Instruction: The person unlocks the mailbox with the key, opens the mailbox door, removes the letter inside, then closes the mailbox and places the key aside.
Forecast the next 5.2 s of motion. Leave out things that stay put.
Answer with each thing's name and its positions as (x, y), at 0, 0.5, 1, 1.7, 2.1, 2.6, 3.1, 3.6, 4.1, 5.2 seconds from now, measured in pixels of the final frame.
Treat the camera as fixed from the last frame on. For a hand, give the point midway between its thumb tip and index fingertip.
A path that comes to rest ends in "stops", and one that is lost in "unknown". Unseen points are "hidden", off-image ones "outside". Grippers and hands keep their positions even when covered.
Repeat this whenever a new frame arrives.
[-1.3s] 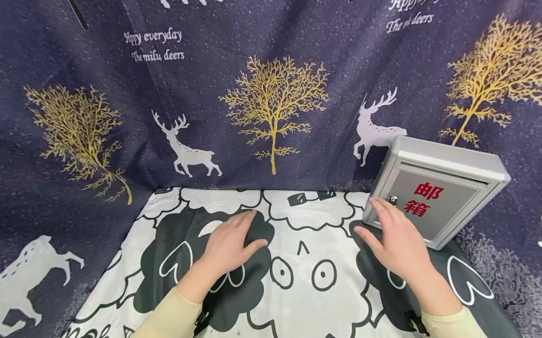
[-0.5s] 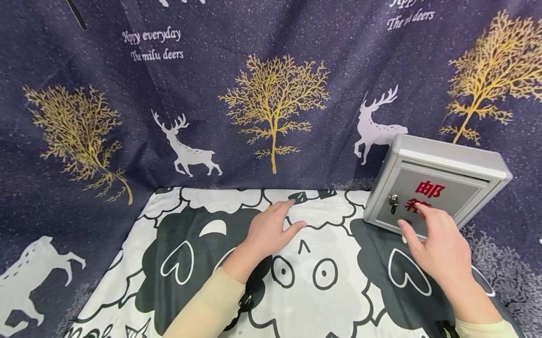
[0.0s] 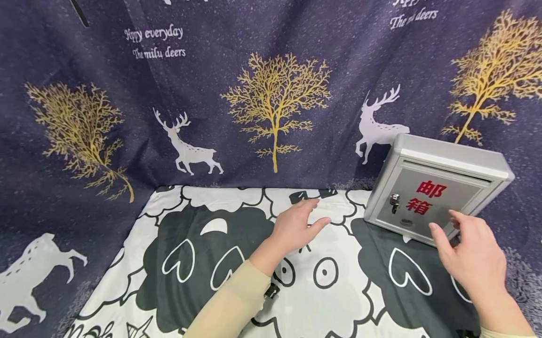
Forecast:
left hand: (323, 209) (343, 205) (357, 198) (371, 186) (376, 180) (376, 182) (378, 186) (380, 189) (380, 192) (372, 193)
right hand: (446, 219) (483, 224) (498, 221) (498, 216) (494, 212) (484, 213) (480, 215) (477, 218) (476, 221) (463, 220)

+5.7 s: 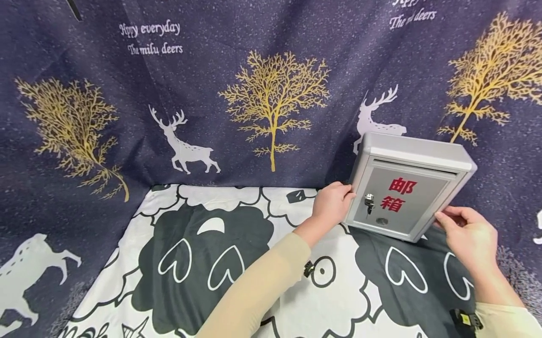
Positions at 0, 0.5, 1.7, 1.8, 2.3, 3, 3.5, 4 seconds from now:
silver metal mailbox: (406, 186) (380, 179) (323, 177) (320, 177) (307, 177) (298, 178) stops
left hand: (355, 190) (331, 187) (281, 189) (277, 189) (265, 190) (259, 192) stops
right hand: (443, 213) (415, 205) (358, 198) (354, 198) (341, 198) (333, 197) stops

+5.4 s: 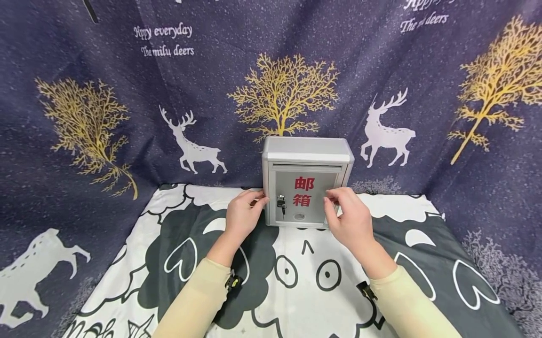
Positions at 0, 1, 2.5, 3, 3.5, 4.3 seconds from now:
right hand: (326, 195) (283, 201) (278, 206) stops

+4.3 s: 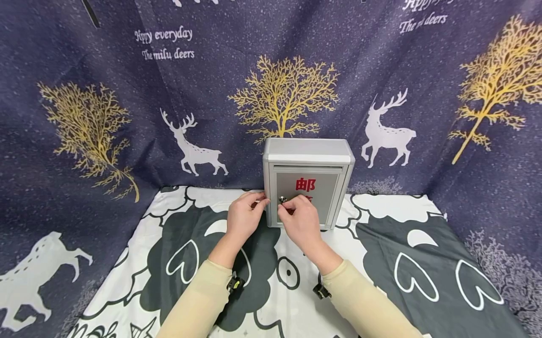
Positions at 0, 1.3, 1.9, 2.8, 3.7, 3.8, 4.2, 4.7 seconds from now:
small bunch of keys: (282, 203) (282, 204) (284, 209) (287, 223) (298, 238) (301, 240) (307, 244) (316, 248)
right hand: (280, 208) (281, 209) (283, 214) (289, 226) (301, 238) (302, 239) (310, 245) (321, 249)

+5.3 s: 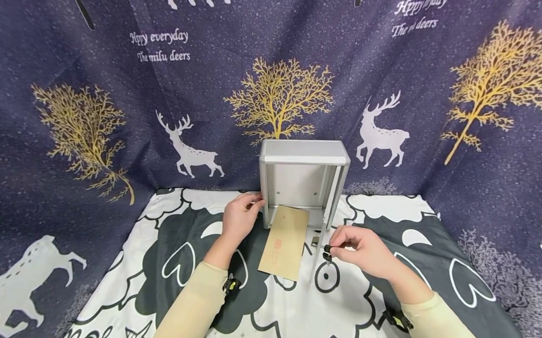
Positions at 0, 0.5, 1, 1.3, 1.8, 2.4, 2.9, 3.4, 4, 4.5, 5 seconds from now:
small bunch of keys: (328, 253) (340, 255) (352, 257) (356, 257) (360, 258) stops
left hand: (263, 199) (263, 199) (263, 199) (263, 199) (263, 199) (261, 202) (265, 210) (270, 226) (270, 232) (271, 237) (274, 242)
right hand: (332, 253) (345, 254) (356, 252) (356, 250) stops

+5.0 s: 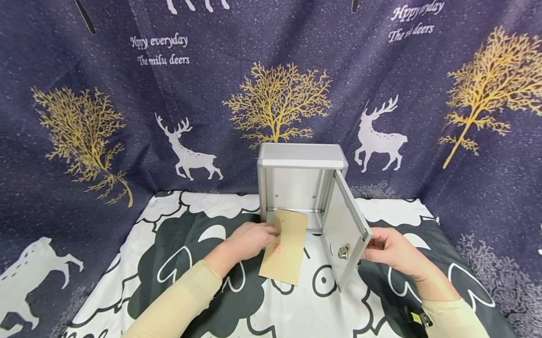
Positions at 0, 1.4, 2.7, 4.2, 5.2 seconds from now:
brown paper envelope: (285, 246) (291, 228) (283, 213) (221, 204) (218, 221)
left hand: (272, 245) (278, 229) (263, 212) (204, 204) (200, 218)

